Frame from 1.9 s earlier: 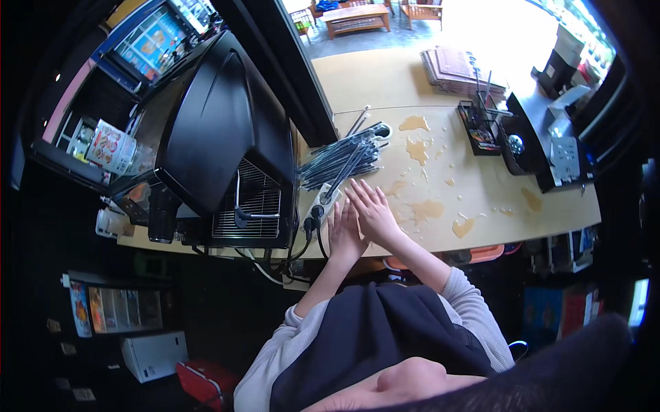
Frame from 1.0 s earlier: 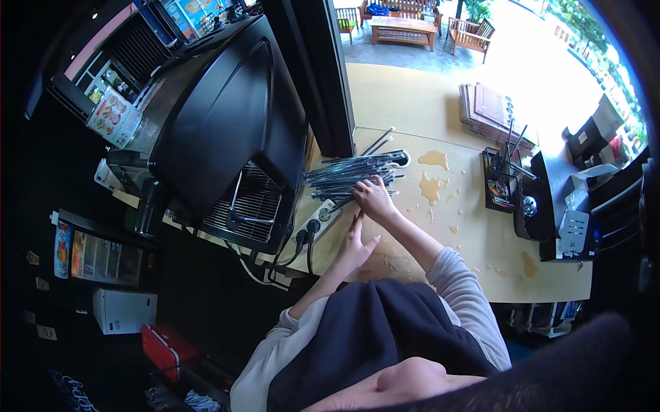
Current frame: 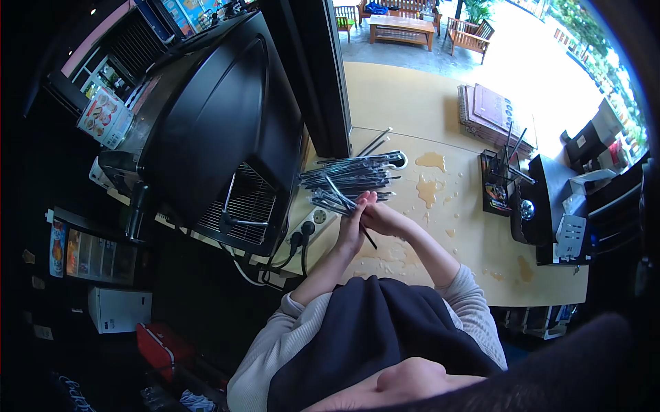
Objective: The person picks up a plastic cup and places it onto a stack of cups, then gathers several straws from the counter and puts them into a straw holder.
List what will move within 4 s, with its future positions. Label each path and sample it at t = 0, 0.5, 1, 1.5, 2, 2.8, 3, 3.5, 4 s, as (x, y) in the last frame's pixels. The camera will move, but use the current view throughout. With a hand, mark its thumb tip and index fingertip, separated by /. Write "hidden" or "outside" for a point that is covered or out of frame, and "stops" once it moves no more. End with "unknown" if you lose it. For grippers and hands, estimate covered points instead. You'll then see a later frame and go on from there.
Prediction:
bunch of wrapped black straws: (350, 209) (358, 230) (377, 247) (375, 289) (307, 358) outside (204, 400) (147, 332) (127, 292)
left hand: (362, 198)/(366, 190) (352, 202)/(364, 208) (381, 228)/(391, 223) (382, 270)/(394, 272) (318, 331)/(337, 324) (234, 393)/(246, 388) (221, 381)/(231, 376) (168, 320)/(177, 316) (144, 288)/(152, 284)
right hand: (357, 214)/(359, 211) (390, 225)/(372, 232) (407, 241)/(389, 239) (369, 287)/(363, 290) (320, 337)/(314, 343) (239, 399)/(238, 393) (226, 388)/(226, 384) (169, 330)/(171, 333) (150, 296)/(153, 298)

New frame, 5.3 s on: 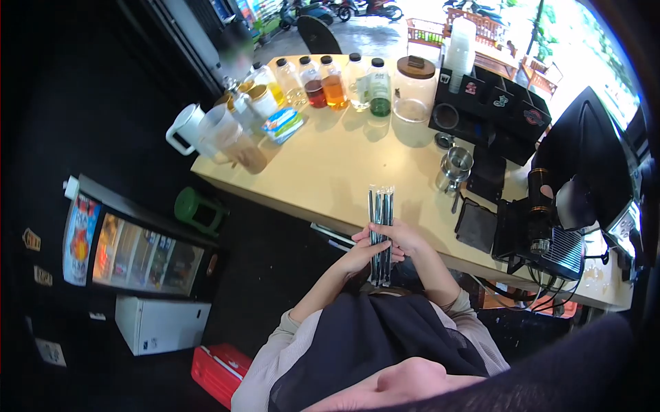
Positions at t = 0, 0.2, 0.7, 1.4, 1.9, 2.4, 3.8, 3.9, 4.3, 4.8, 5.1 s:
bunch of wrapped black straws: (381, 235) (394, 202) (436, 165) (539, 92) (551, 92) (543, 100) (541, 100) (541, 100) (541, 100) hidden hidden
left hand: (388, 238)/(397, 243) (399, 218)/(407, 221) (432, 183)/(439, 191) (440, 184)/(446, 199) (434, 187)/(441, 200) (435, 188)/(441, 201) (390, 227)/(408, 241) (377, 240)/(397, 256) (401, 271)/(414, 286) (448, 352)/(455, 363) (470, 379)/(472, 389)
right hand: (371, 222)/(365, 231) (387, 183)/(376, 189) (433, 151)/(424, 152) (540, 79)/(533, 77) (553, 84)/(551, 84) (538, 91)/(546, 95) (372, 236)/(386, 223) (369, 247)/(385, 235) (376, 278)/(394, 266) (442, 372)/(455, 365) (469, 402)/(475, 395)

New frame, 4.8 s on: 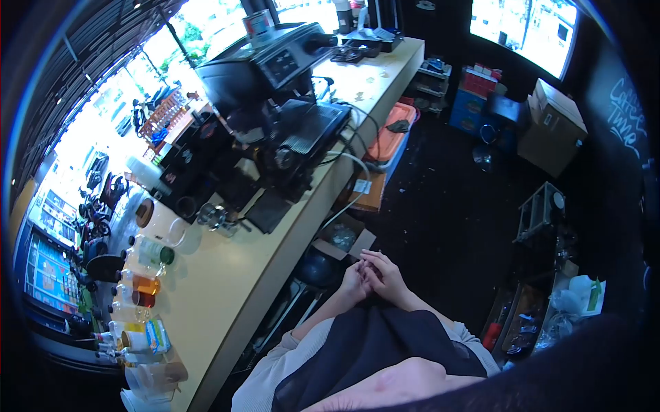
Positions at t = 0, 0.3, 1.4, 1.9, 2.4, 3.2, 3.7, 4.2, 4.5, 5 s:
small bunch of wrapped black straws: hidden hidden hidden hidden hidden hidden (316, 90) (316, 87) (316, 85) (339, 69)
left hand: (363, 257)/(378, 250) (404, 232)/(419, 228) (403, 116)/(399, 111) (375, 91)/(367, 89) (357, 85)/(348, 86) (345, 86)/(337, 89) (343, 84)/(335, 88) (344, 84)/(335, 86) (344, 84)/(335, 85) (358, 76)/(352, 84)
right hand: (366, 268)/(362, 254) (426, 233)/(419, 226) (407, 121)/(403, 109) (379, 91)/(371, 83) (363, 87)/(352, 79) (325, 87)/(314, 86) (323, 89)/(319, 91) (320, 85)/(318, 86) (322, 84)/(324, 86) (345, 66)/(344, 71)

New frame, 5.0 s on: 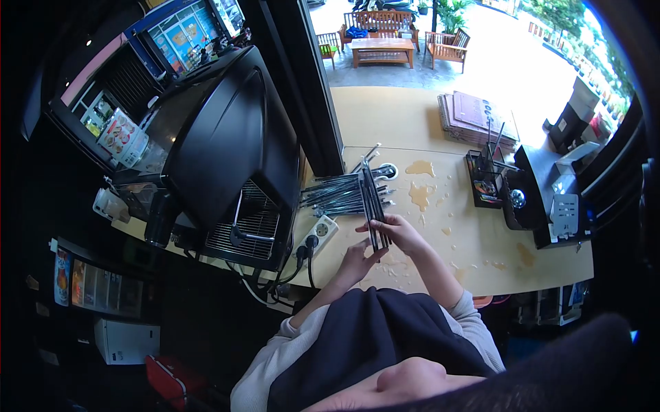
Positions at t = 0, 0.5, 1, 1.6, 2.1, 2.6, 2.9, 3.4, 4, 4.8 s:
small bunch of wrapped black straws: (373, 208) (364, 235) (354, 277) (253, 343) (201, 372) (173, 347) (149, 318) (134, 292) (120, 268) (133, 215)
left hand: (384, 246)/(375, 240) (373, 264)/(378, 273) (358, 301)/(364, 294) (276, 362)/(285, 364) (228, 384)/(235, 387) (194, 359)/(201, 362) (164, 330)/(170, 334) (148, 304)/(151, 311) (130, 282)/(132, 287) (140, 230)/(140, 236)
right hand: (371, 218)/(363, 223) (366, 253)/(354, 251) (344, 298)/(335, 288) (250, 359)/(250, 362) (205, 382)/(211, 388) (178, 356)/(184, 362) (152, 325)/(156, 333) (130, 288)/(132, 290) (119, 263)/(123, 271) (132, 221)/(134, 220)

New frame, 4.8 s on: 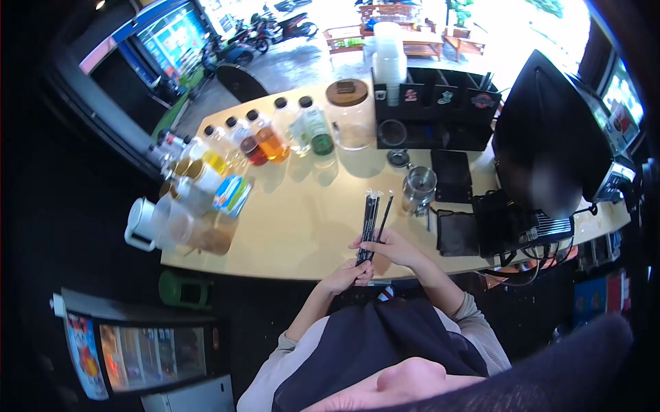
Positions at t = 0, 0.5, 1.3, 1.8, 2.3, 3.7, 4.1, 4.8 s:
small bunch of wrapped black straws: (370, 229) (407, 178) (505, 67) (494, 72) (488, 80) (496, 86) stops
left hand: (370, 258)/(366, 269) (390, 214)/(388, 226) (386, 199)/(395, 210) (382, 194)/(392, 208) (382, 197)/(392, 210) (363, 206)/(377, 219) (342, 226)/(357, 233) (387, 269)/(394, 267)
right hand: (361, 243)/(354, 242) (392, 185)/(388, 190) (495, 58)/(491, 62) (491, 63)/(495, 74) (475, 80)/(488, 86) (405, 136)/(401, 115) (349, 241)/(345, 224) (382, 290)/(397, 269)

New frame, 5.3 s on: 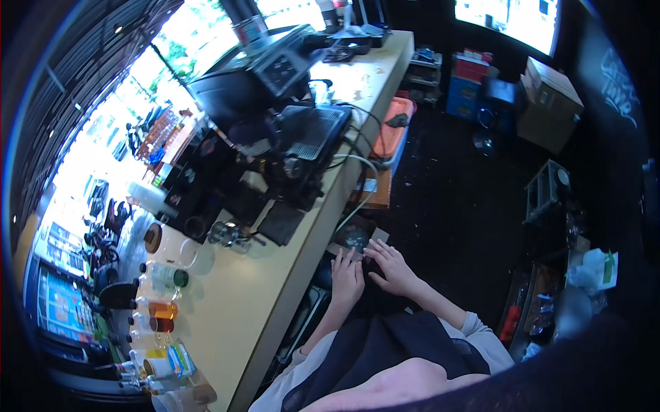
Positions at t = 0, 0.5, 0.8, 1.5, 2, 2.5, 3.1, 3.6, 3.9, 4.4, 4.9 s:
left hand: (358, 261)/(361, 254) (427, 231)/(426, 225) (433, 202)/(433, 198) (414, 130)/(412, 130) (402, 110)/(400, 110) (406, 81)/(401, 81) (379, 80)/(374, 82) (348, 83)/(341, 85) (339, 85)/(333, 89) (331, 84)/(326, 88) (330, 84)/(325, 86)
right hand: (372, 274)/(367, 249) (438, 243)/(436, 222) (446, 215)/(445, 195) (428, 140)/(424, 125) (414, 113)/(408, 102) (417, 84)/(408, 76) (394, 80)/(383, 74) (353, 80)/(342, 76) (333, 81)/(322, 78) (306, 93)/(299, 96) (309, 93)/(306, 94)

